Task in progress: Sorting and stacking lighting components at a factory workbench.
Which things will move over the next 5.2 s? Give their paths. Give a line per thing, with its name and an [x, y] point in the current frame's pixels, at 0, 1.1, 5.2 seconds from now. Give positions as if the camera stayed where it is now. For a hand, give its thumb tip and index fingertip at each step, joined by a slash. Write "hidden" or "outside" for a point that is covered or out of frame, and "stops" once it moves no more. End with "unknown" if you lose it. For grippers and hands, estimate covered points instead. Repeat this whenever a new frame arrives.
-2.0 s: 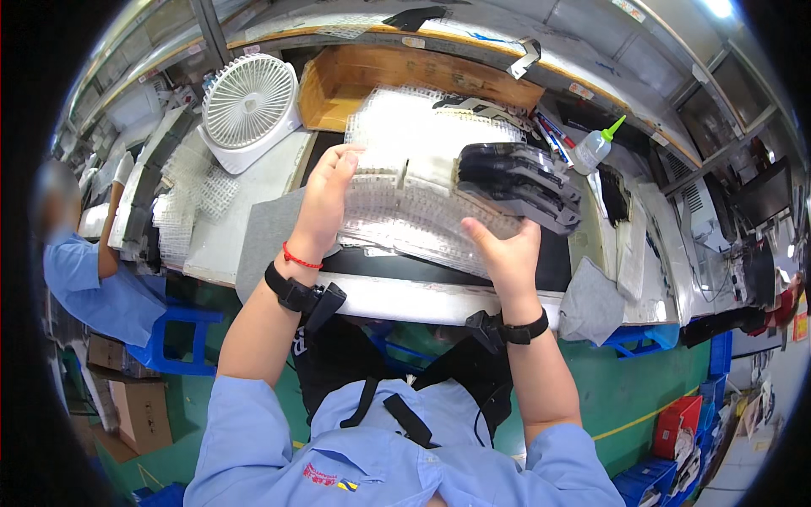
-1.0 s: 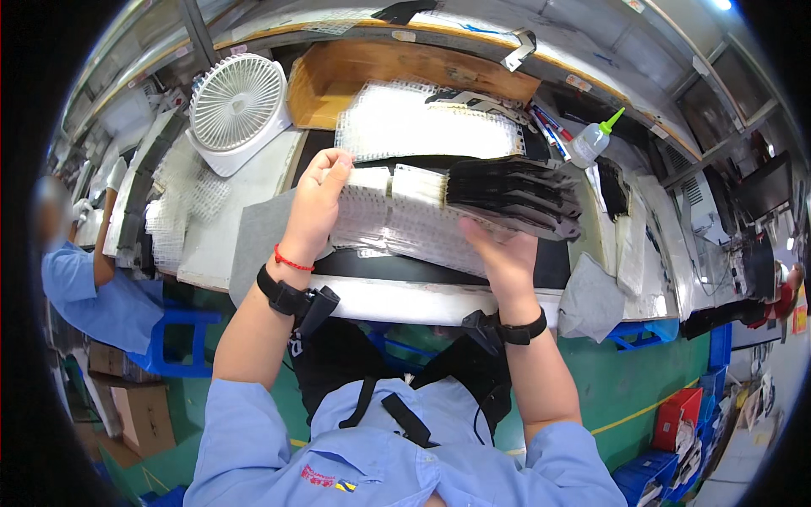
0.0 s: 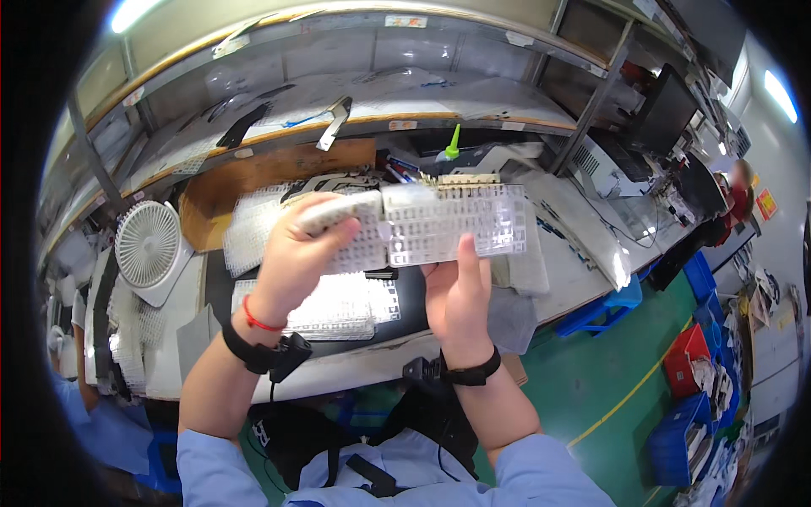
squared stack of translucent keyboard backlight sheets with black tails: [418, 226] [504, 105] [475, 99]
left hand: [353, 226]/[353, 206] [228, 346]/[231, 332] unknown
right hand: [466, 243]/[462, 207] [521, 86]/[545, 95] unknown

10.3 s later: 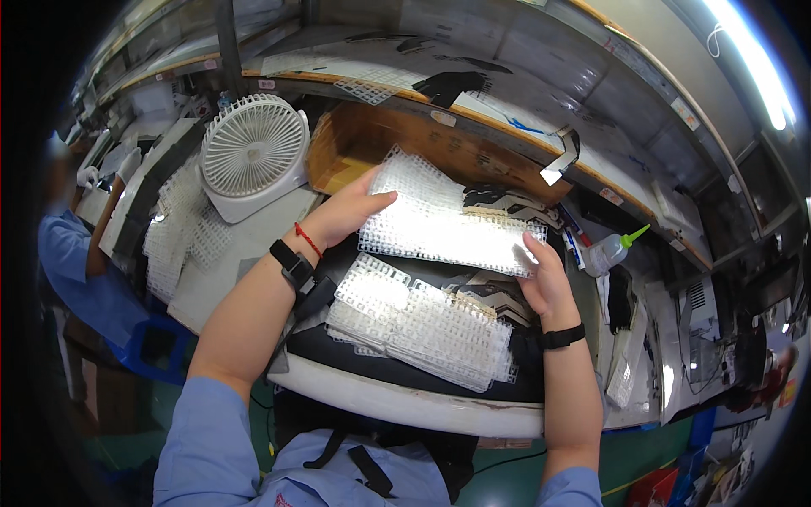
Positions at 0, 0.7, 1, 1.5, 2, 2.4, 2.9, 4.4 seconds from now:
fanned stack of translucent keyboard backlight sheets with black tails: [452, 228] [456, 230] [463, 244] [462, 245] [462, 243] [462, 254] [461, 248] [459, 247]
left hand: [395, 195]/[398, 169] [392, 226]/[387, 170] [395, 223]/[394, 206] [382, 177]/[404, 185] [392, 188]/[409, 197] [401, 218]/[412, 211] [398, 198]/[405, 181] [371, 173]/[376, 175]
right hand: [527, 235]/[513, 230] [509, 275]/[514, 255] [503, 280]/[514, 250] [506, 272]/[516, 248] [500, 272]/[507, 257] [501, 281]/[507, 268] [501, 277]/[505, 268] [501, 273]/[503, 265]

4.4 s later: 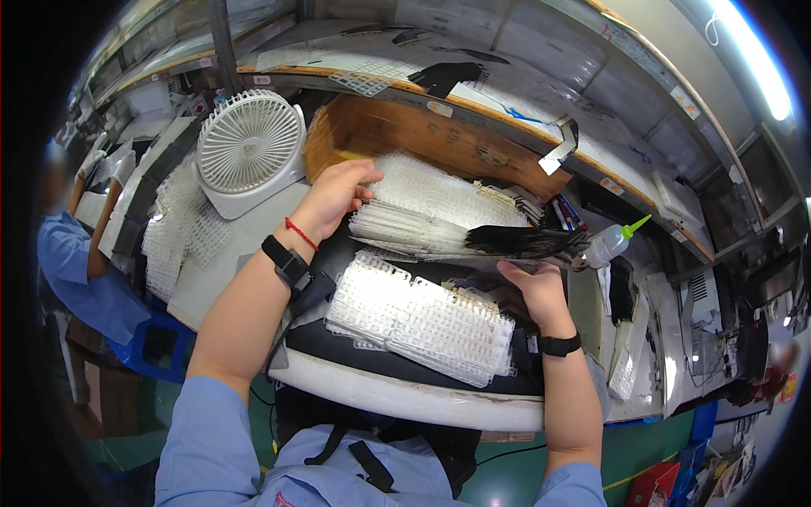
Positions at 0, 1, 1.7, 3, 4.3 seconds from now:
left hand: [369, 166]/[374, 167] [375, 176]/[380, 176] [374, 173]/[379, 171] [377, 217]/[378, 215] [409, 232]/[423, 210]
right hand: [501, 265]/[503, 257] [501, 266]/[503, 258] [501, 265]/[503, 260] [505, 260]/[519, 236] [497, 270]/[506, 241]

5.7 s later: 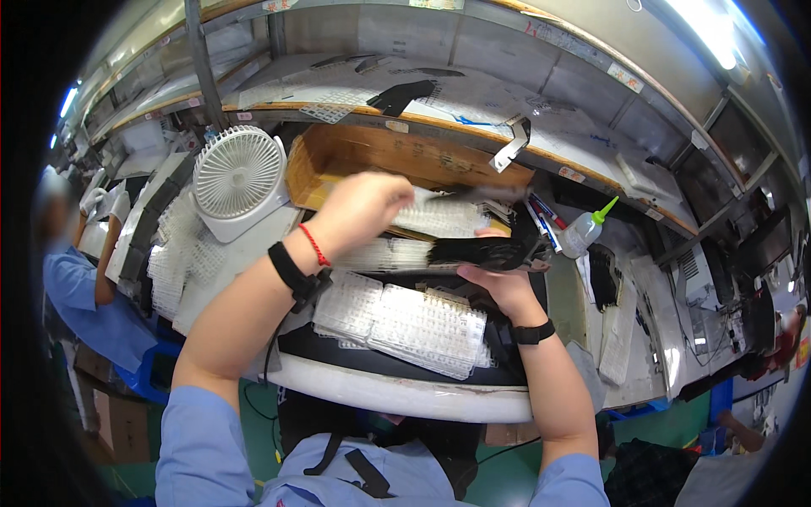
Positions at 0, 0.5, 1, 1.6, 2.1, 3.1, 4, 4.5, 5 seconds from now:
fanned stack of translucent keyboard backlight sheets with black tails: [428, 252] [427, 240] stops
left hand: [404, 204]/[407, 197] [418, 275]/[422, 221] [428, 266]/[428, 214] [446, 263]/[425, 222] [428, 258]/[413, 228] [425, 261]/[417, 222] stops
right hand: [462, 267]/[478, 230] [460, 266]/[461, 249] [458, 269]/[464, 239] [457, 266]/[461, 239] [506, 234]/[540, 204] [483, 258]/[503, 235] [478, 260]/[489, 223] [475, 261]/[488, 230] [476, 259]/[495, 237]

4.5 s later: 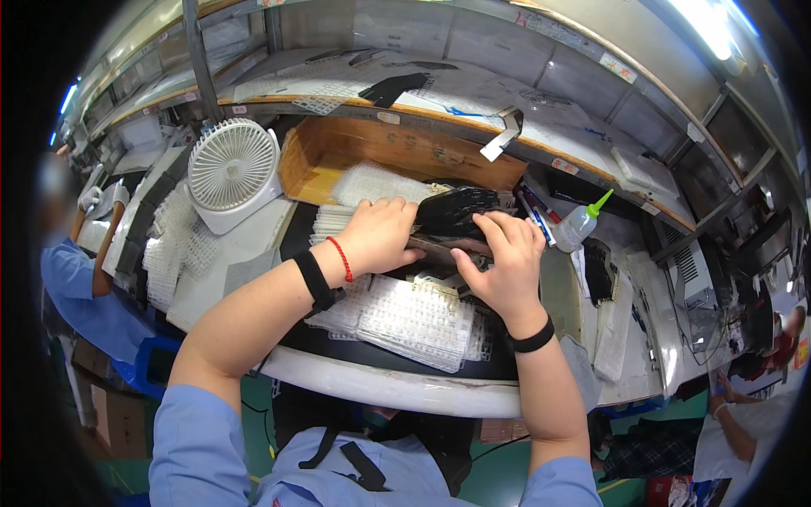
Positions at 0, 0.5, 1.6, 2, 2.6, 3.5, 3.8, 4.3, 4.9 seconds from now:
left hand: [414, 254]/[407, 213] [415, 253]/[410, 212] [413, 254]/[410, 212] [414, 254]/[413, 196] [413, 258]/[417, 214] [411, 259]/[420, 219] [414, 255]/[417, 217] stops
right hand: [466, 252]/[479, 220] [467, 250]/[486, 228] [462, 264]/[477, 228] [459, 262]/[474, 209] [457, 265]/[478, 214] [456, 266]/[479, 218] [457, 266]/[478, 214] [461, 265]/[479, 250] [457, 259]/[475, 239]

